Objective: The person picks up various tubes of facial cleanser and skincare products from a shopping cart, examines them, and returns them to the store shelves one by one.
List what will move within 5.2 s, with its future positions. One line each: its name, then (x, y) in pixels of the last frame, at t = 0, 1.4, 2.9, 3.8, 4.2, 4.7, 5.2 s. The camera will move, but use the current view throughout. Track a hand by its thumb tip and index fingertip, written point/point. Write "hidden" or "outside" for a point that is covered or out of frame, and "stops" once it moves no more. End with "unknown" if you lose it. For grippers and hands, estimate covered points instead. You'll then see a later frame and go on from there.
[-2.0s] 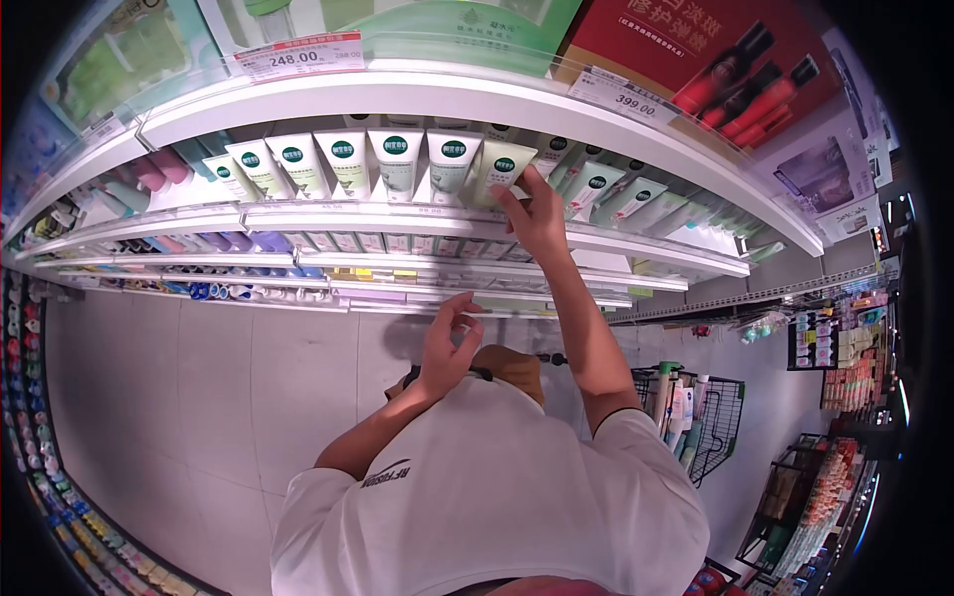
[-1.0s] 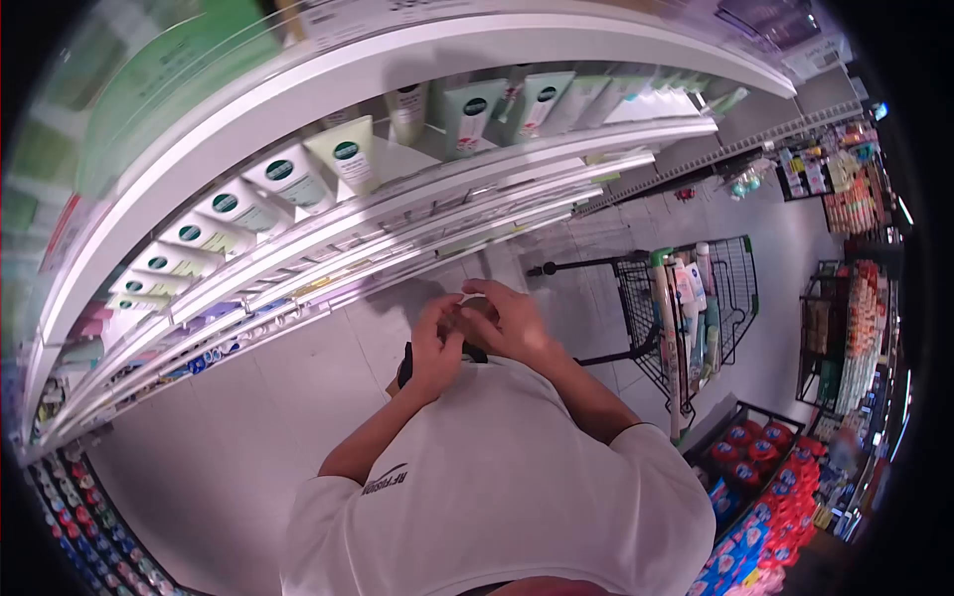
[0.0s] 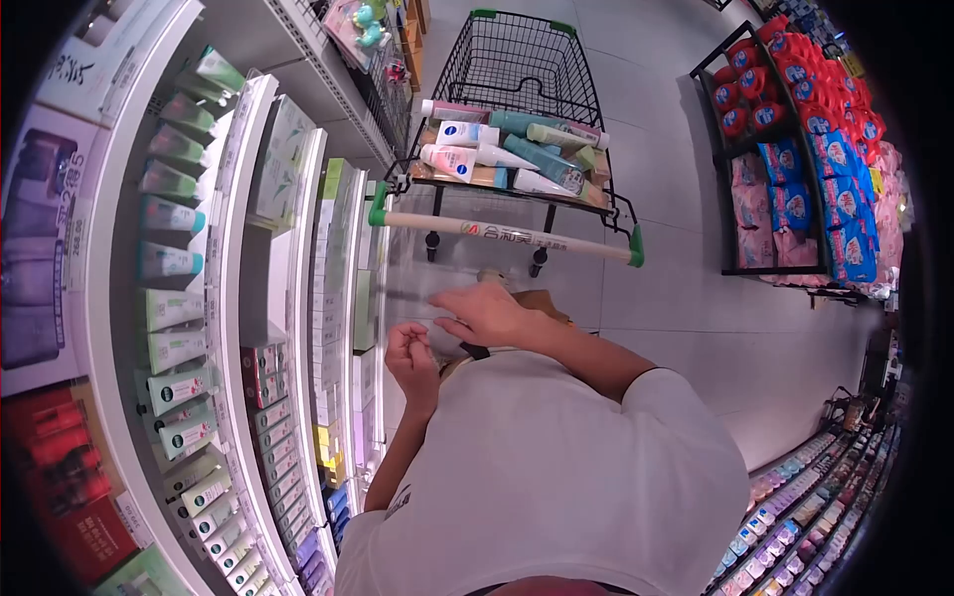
pale green cleanser tube: (556, 137) (553, 139) (296, 454) (286, 459) (263, 451) stops
left hand: (417, 339)/(424, 330) (508, 239)/(517, 226) (316, 476)/(306, 460) (297, 471)/(289, 461) (279, 461)/(275, 448) (263, 461)/(257, 447) (240, 475)/(230, 468)
right hand: (443, 325)/(439, 307) (569, 147)/(571, 132) (262, 452)/(270, 456) (254, 461)/(256, 457) (228, 449)/(233, 447) (267, 438)/(256, 428) (299, 441)/(286, 434)

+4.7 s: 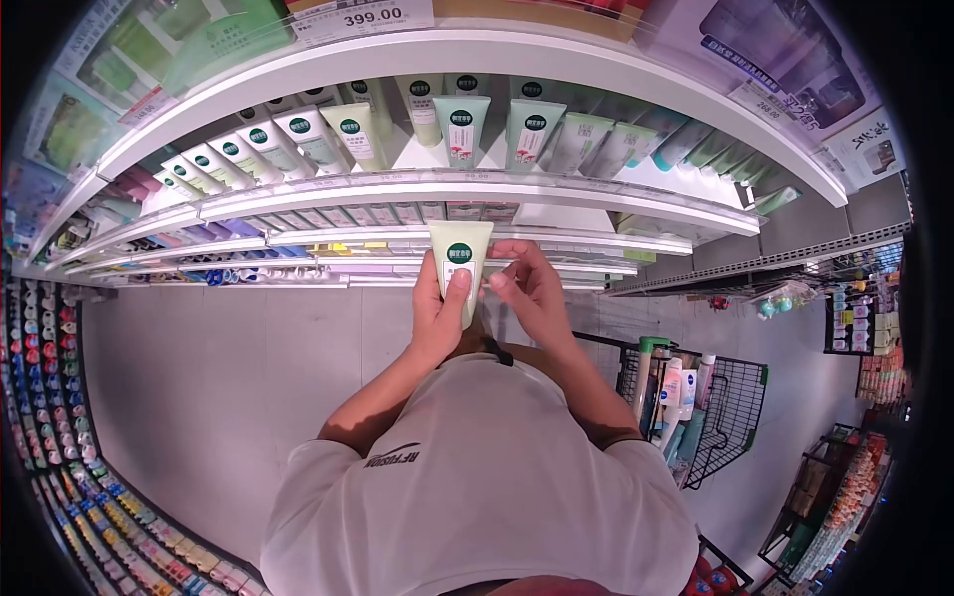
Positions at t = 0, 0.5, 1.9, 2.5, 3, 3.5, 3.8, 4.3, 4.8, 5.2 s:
pale green cleanser tube: (459, 265) (459, 269) (406, 127) (404, 136) (404, 135) (406, 136) (414, 137) (412, 128) stops
left hand: (461, 269)/(466, 251) (461, 254)/(465, 233) (396, 100)/(399, 86) (404, 107)/(387, 100) (412, 105)/(404, 87) (407, 108)/(405, 102) (412, 112)/(411, 97) (427, 287)/(459, 288) (487, 326)/(512, 334) (597, 387)/(614, 389)
right hand: (494, 278)/(495, 255) (471, 303)/(466, 276) (456, 292)/(455, 275) (479, 291)/(481, 278) (490, 303)/(491, 289) (495, 308)/(497, 294) (474, 307)/(476, 292) (476, 319)/(484, 309) (570, 410)/(577, 406) (649, 469)/(660, 471)

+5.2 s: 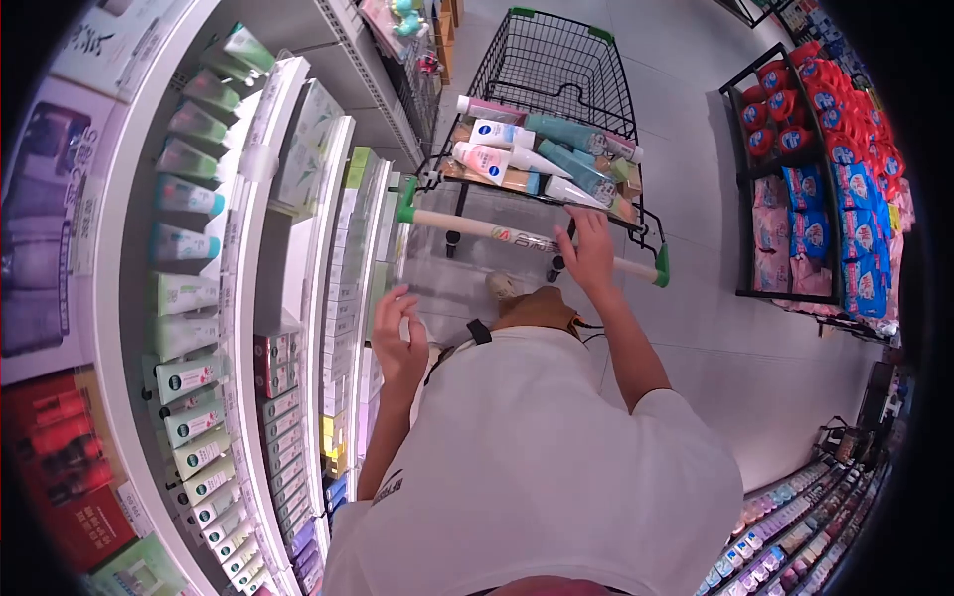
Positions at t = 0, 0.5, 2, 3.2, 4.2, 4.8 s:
shopping cart: (544, 134) (553, 134) (552, 98) (564, 96) (564, 94) (562, 85)
teal cleanser tube: (563, 131) (563, 131) (563, 131) (563, 131) (571, 90) (576, 89)
left hand: (409, 319)/(415, 299) (483, 193)/(479, 186) (495, 142)/(483, 142) (496, 142)/(491, 140) stops
right hand: (559, 227)/(569, 209) (559, 224)/(571, 221) (549, 156)/(556, 152) (654, 138)/(658, 138) (582, 97)/(586, 81) (584, 94)/(590, 82)

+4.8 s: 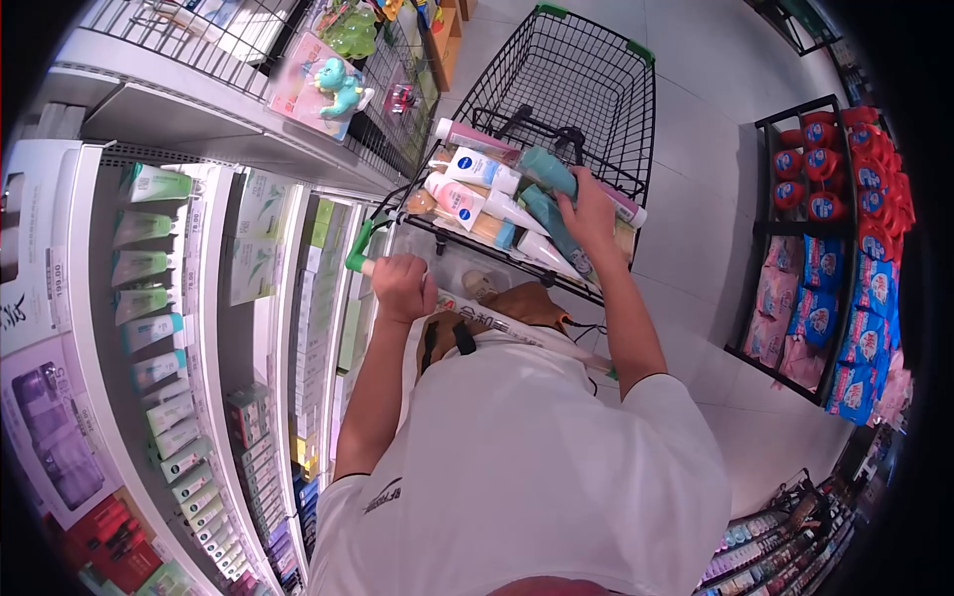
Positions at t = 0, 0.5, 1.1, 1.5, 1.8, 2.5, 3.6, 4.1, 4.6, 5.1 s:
shopping cart: (537, 171) (536, 172) (532, 187) (532, 187) (532, 187) (532, 187) (433, 222) (448, 321) (458, 367) (454, 440)
teal cleanser tube: (556, 176) (575, 204) (510, 207) (465, 239) (438, 311) (401, 456) (531, 471) (586, 488) (590, 501) (575, 531)
left hand: (430, 276)/(423, 273) (432, 277)/(425, 274) (446, 270)/(433, 255) (426, 299)/(422, 299) (406, 387)/(403, 386) (387, 498)/(360, 496) (511, 486)/(518, 484) (572, 503)/(579, 497) (579, 513)/(588, 509) (568, 533)/(567, 537)
right hand: (560, 195)/(572, 176) (598, 181)/(545, 185) (518, 183)/(499, 193) (452, 227)/(445, 220) (434, 275)/(417, 290) (378, 451)/(387, 466) (417, 264)/(429, 258) (472, 366)/(485, 361) (501, 419)/(512, 413) (469, 486)/(476, 482)

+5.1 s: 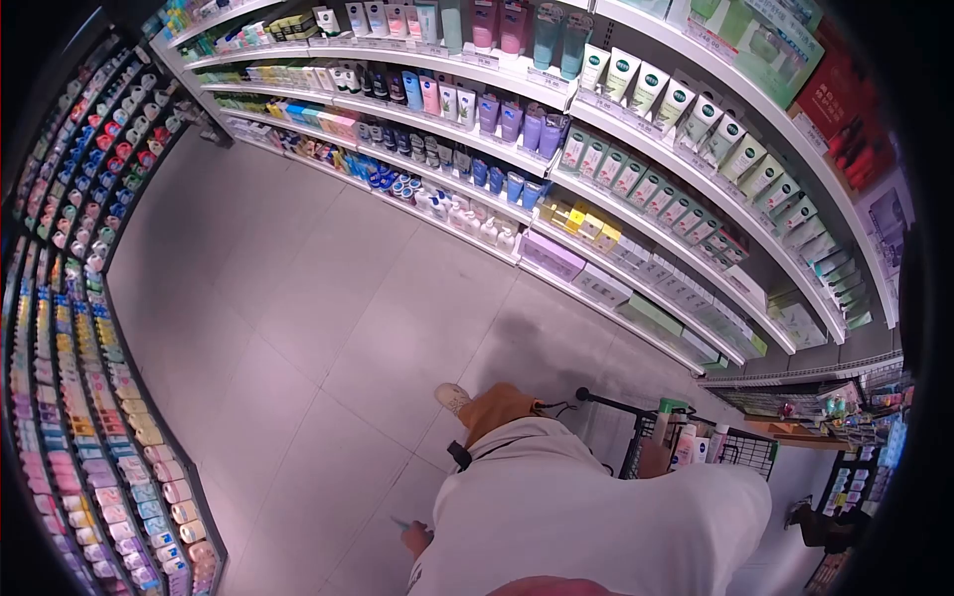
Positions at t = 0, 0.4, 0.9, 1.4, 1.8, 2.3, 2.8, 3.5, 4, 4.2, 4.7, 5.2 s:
shopping cart: (704, 451) (683, 448) (649, 449) (605, 442) (592, 436) (600, 400) (621, 375) (616, 364) (611, 359) (609, 358) (599, 356) (600, 365)
teal cleanser tube: (408, 529) (359, 466) (335, 438) (291, 303) (360, 137) (521, 29) (561, 30) (569, 45) (568, 50) stops
left hand: (422, 527)/(413, 525) (365, 453)/(364, 456) (342, 429)/(339, 426) (295, 295)/(300, 297) (360, 135)/(378, 140) (524, 33)/(529, 29) (560, 38)/(559, 27) (566, 52)/(567, 44) (564, 61)/(570, 54) stops
right hand: (634, 453)/(635, 461) (599, 422)/(599, 433) (572, 394)/(576, 406) (548, 355)/(554, 372) (542, 335)/(546, 350) (553, 287)/(569, 290) (572, 258)/(587, 265) (566, 248)/(582, 257) (564, 247)/(581, 257) (563, 246)/(577, 259) stops

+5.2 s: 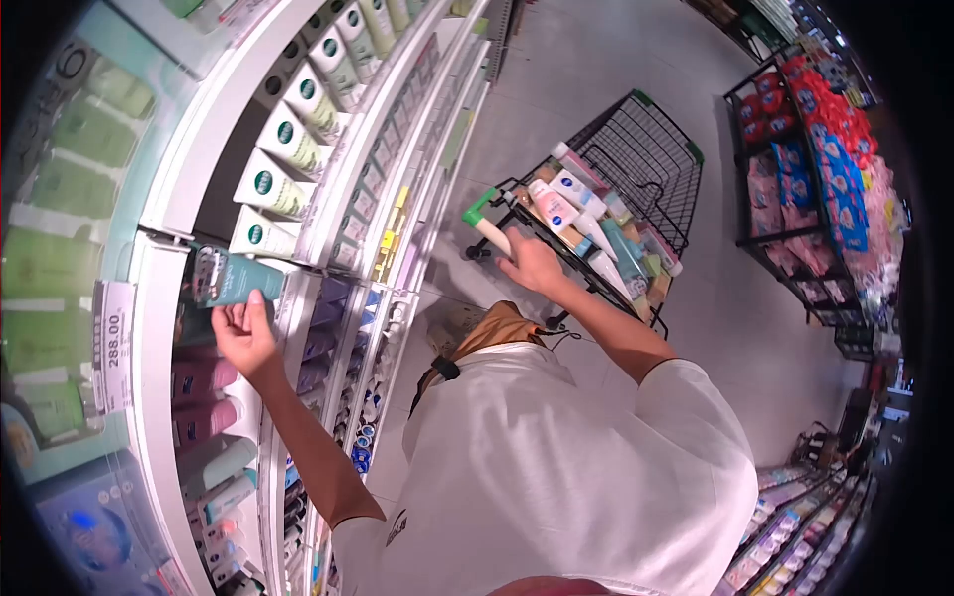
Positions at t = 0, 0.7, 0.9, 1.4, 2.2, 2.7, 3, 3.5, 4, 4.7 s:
teal cleanser tube: (625, 256) (625, 256) (625, 256) (623, 244) (661, 234) (403, 438) (350, 480) (323, 424) (310, 375) (227, 337)
left hand: (252, 292)/(240, 289) (385, 351)/(383, 336) (412, 339)/(421, 315) (561, 307)/(580, 287) (479, 366)/(485, 352) (403, 442)/(366, 419) (353, 483)/(349, 465) (335, 470)/(341, 430) (337, 386)/(311, 375) (239, 339)/(226, 342)
right hand: (501, 263)/(513, 244) (494, 262)/(510, 246) (510, 252)/(518, 237) (624, 260)/(634, 247) (661, 225)/(656, 224) (429, 428)/(418, 412) (354, 481)/(314, 474) (331, 446)/(313, 426) (363, 358)/(336, 337) (395, 337)/(378, 319)

